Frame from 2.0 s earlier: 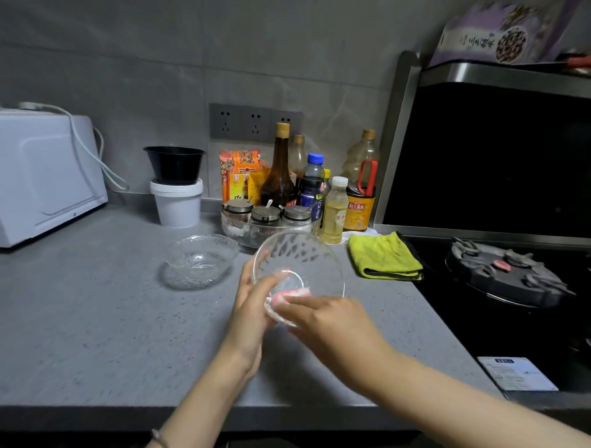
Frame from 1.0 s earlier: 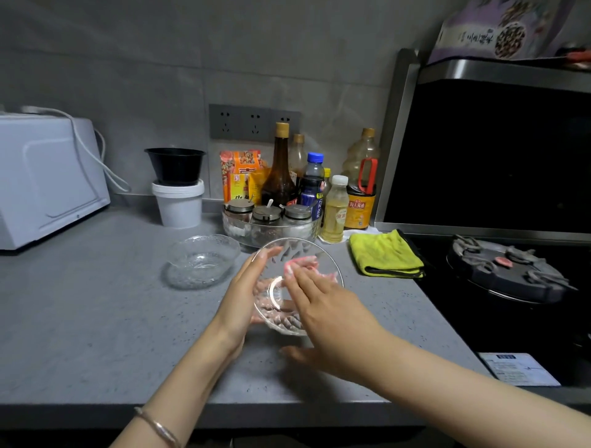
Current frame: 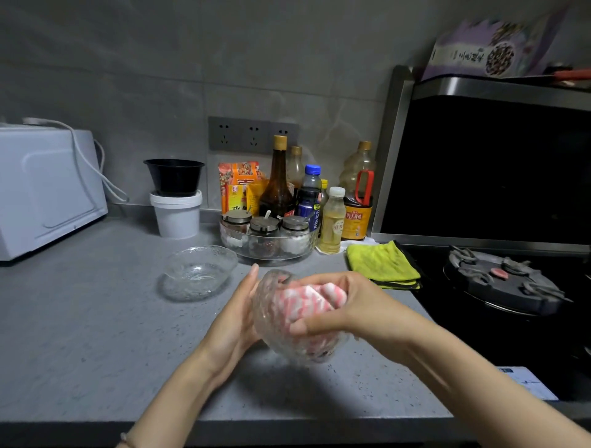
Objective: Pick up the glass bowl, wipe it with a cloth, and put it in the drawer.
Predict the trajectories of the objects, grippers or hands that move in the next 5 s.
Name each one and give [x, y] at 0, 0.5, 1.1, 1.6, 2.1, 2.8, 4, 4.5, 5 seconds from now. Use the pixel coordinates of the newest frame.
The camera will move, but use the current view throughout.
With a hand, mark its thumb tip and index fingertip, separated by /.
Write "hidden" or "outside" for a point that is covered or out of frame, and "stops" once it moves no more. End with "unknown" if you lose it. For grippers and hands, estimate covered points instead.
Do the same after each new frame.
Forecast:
cut-pattern glass bowl: [295, 319] [291, 292] [282, 278] [280, 273] [294, 298] [340, 326] outside outside outside
pink and white striped cloth: [310, 305] [365, 257] [286, 271] [298, 277] [313, 286] [361, 342] stops
left hand: [259, 266]/[298, 278] [253, 250]/[278, 257] [246, 238]/[271, 251] [231, 230]/[249, 249] [270, 245]/[287, 265] [297, 275]/[316, 290] outside outside outside
right hand: [296, 337]/[285, 301] [366, 236]/[358, 219] [285, 273]/[291, 227] [281, 290]/[308, 235] [313, 247]/[290, 242] [387, 289]/[365, 292] outside outside outside

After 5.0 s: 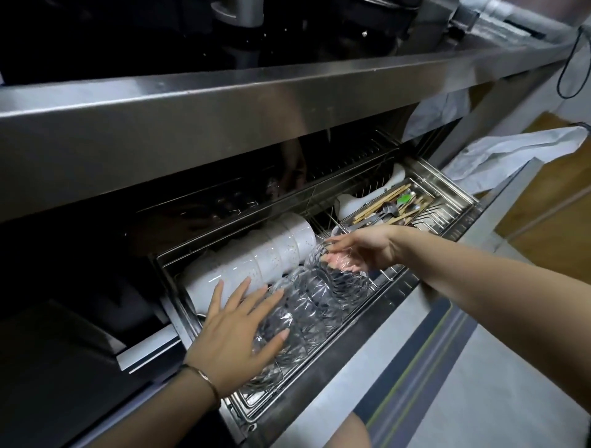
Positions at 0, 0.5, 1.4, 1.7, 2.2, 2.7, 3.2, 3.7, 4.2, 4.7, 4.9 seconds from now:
cut-pattern glass bowl: [338, 272] [334, 285] [336, 300] [336, 300] hidden hidden hidden hidden hidden hidden hidden
left hand: [289, 326]/[284, 287] [288, 327]/[286, 280] [289, 328]/[285, 280] [255, 296]/[283, 237] unknown
right hand: [327, 254]/[319, 248] [318, 269]/[307, 262] [332, 217]/[327, 213] [320, 133]/[300, 122] unknown

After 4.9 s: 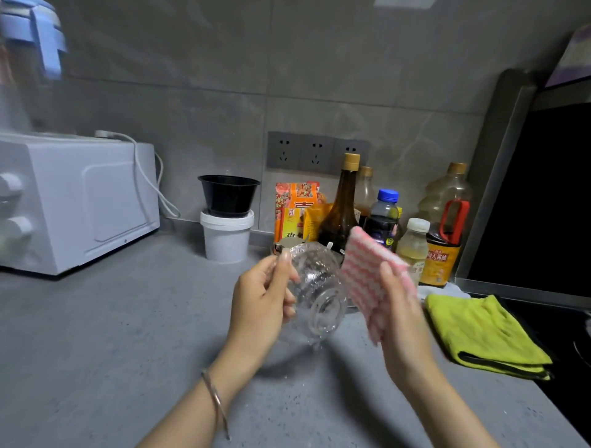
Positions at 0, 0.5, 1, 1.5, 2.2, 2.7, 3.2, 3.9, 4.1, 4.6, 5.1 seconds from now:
clear glass bowl with textured rim: [309, 292] [308, 329] [309, 333] [315, 333] [323, 341] [309, 333] [327, 323] [307, 328] [313, 324] [328, 334] [293, 306]
pink and white striped cloth: [372, 280] [321, 297] [317, 298] [317, 300] [352, 314] [307, 305] [365, 305] [307, 300] [327, 290] [361, 311] [307, 296]
left hand: [284, 252]/[294, 282] [279, 276]/[305, 301] [280, 275]/[301, 314] [290, 278]/[309, 311] [314, 280]/[304, 329] [282, 267]/[300, 313] [280, 264]/[296, 310] [282, 263]/[303, 300] [285, 268]/[288, 320] [301, 268]/[323, 296] [246, 251]/[251, 300]
right hand: [375, 259]/[360, 239] [293, 322]/[287, 283] [306, 315]/[296, 273] [313, 308]/[299, 271] [350, 285]/[334, 311] [305, 313]/[294, 272] [369, 269]/[347, 301] [302, 321]/[291, 275] [332, 295]/[320, 253] [364, 279]/[347, 305] [295, 325]/[299, 273]

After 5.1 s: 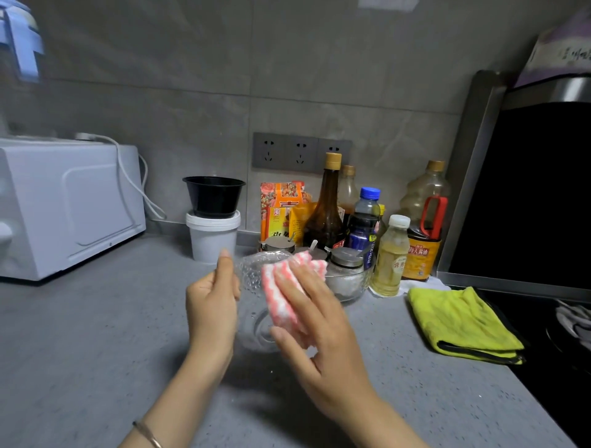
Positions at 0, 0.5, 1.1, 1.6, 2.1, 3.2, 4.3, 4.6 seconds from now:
clear glass bowl with textured rim: [275, 301] [291, 321] [313, 335] [283, 310] [303, 321] [294, 315] [293, 321] [293, 303]
pink and white striped cloth: [286, 291] [312, 294] [346, 306] [294, 290] [334, 299] [315, 278] [291, 289] [329, 295]
left hand: [228, 249]/[232, 296] [269, 262]/[269, 314] [292, 272]/[298, 321] [241, 258]/[256, 304] [256, 262]/[267, 316] [253, 260]/[254, 303] [269, 263]/[292, 292] [240, 259]/[248, 308]
right hand: [274, 318]/[278, 269] [306, 283]/[288, 254] [356, 262]/[336, 306] [293, 307]/[286, 261] [332, 268]/[312, 277] [325, 279]/[307, 246] [290, 305]/[279, 264] [341, 275]/[319, 269]

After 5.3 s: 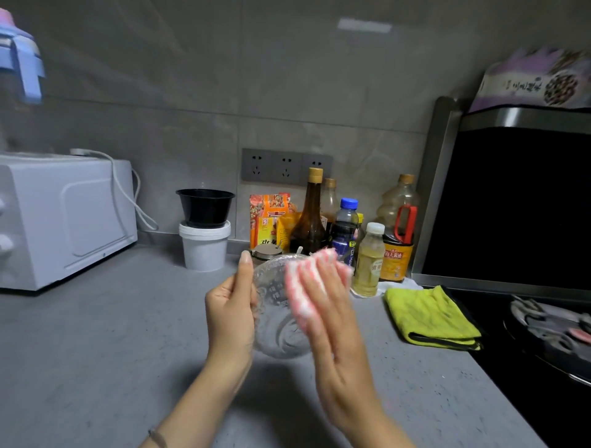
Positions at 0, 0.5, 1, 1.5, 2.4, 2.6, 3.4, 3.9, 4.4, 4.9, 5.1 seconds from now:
clear glass bowl with textured rim: [288, 306] [308, 314] [320, 329] [317, 324] [315, 328] [310, 321] [312, 333] [310, 324] [323, 312] [323, 341] [318, 332]
pink and white striped cloth: [307, 286] [346, 328] [364, 319] [335, 307] [299, 351] [285, 358] [326, 319] [295, 365] [317, 340] [333, 312] [316, 357]
left hand: [246, 256]/[249, 302] [245, 275]/[260, 326] [279, 287]/[330, 335] [288, 327]/[294, 270] [284, 321]/[295, 278] [274, 311]/[281, 272] [280, 309]/[298, 288] [275, 304]/[293, 279] [316, 327]/[297, 270] [294, 310]/[311, 283] [282, 308]/[301, 281]
right hand: [309, 307]/[303, 260] [366, 301]/[334, 289] [362, 300]/[344, 313] [343, 321]/[329, 290] [306, 432]/[293, 349] [305, 405]/[279, 347] [355, 354]/[322, 322] [320, 414]/[292, 368] [334, 372]/[311, 346] [375, 341]/[336, 307] [336, 402]/[303, 361]

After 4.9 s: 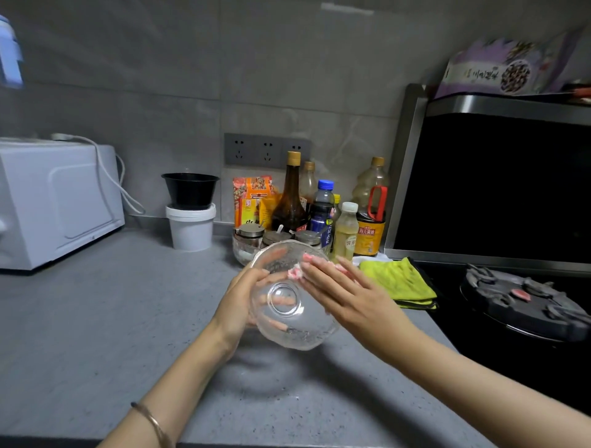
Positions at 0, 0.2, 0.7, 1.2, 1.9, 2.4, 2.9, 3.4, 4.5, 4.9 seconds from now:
clear glass bowl with textured rim: [295, 295] [292, 289] [288, 306] [292, 283] [296, 302] [296, 299] [292, 289] [300, 289] [260, 269] [252, 265]
pink and white striped cloth: [305, 272] [290, 308] [302, 314] [278, 314] [278, 328] [286, 311] [276, 332] [314, 284] [273, 248] [269, 257]
left hand: [270, 269]/[286, 249] [262, 270]/[278, 248] [273, 274]/[284, 259] [273, 272]/[273, 245] [267, 280]/[288, 265] [263, 271]/[286, 259] [254, 258]/[279, 248] [265, 257]/[287, 245] [221, 242]/[233, 265] [213, 239]/[228, 260]
right hand: [338, 293]/[307, 268] [306, 341]/[280, 313] [319, 332]/[300, 321] [283, 342]/[263, 303] [273, 379]/[266, 320] [282, 329]/[266, 313] [264, 348]/[256, 317] [309, 270]/[298, 266] [266, 263]/[267, 237] [265, 270]/[264, 246]

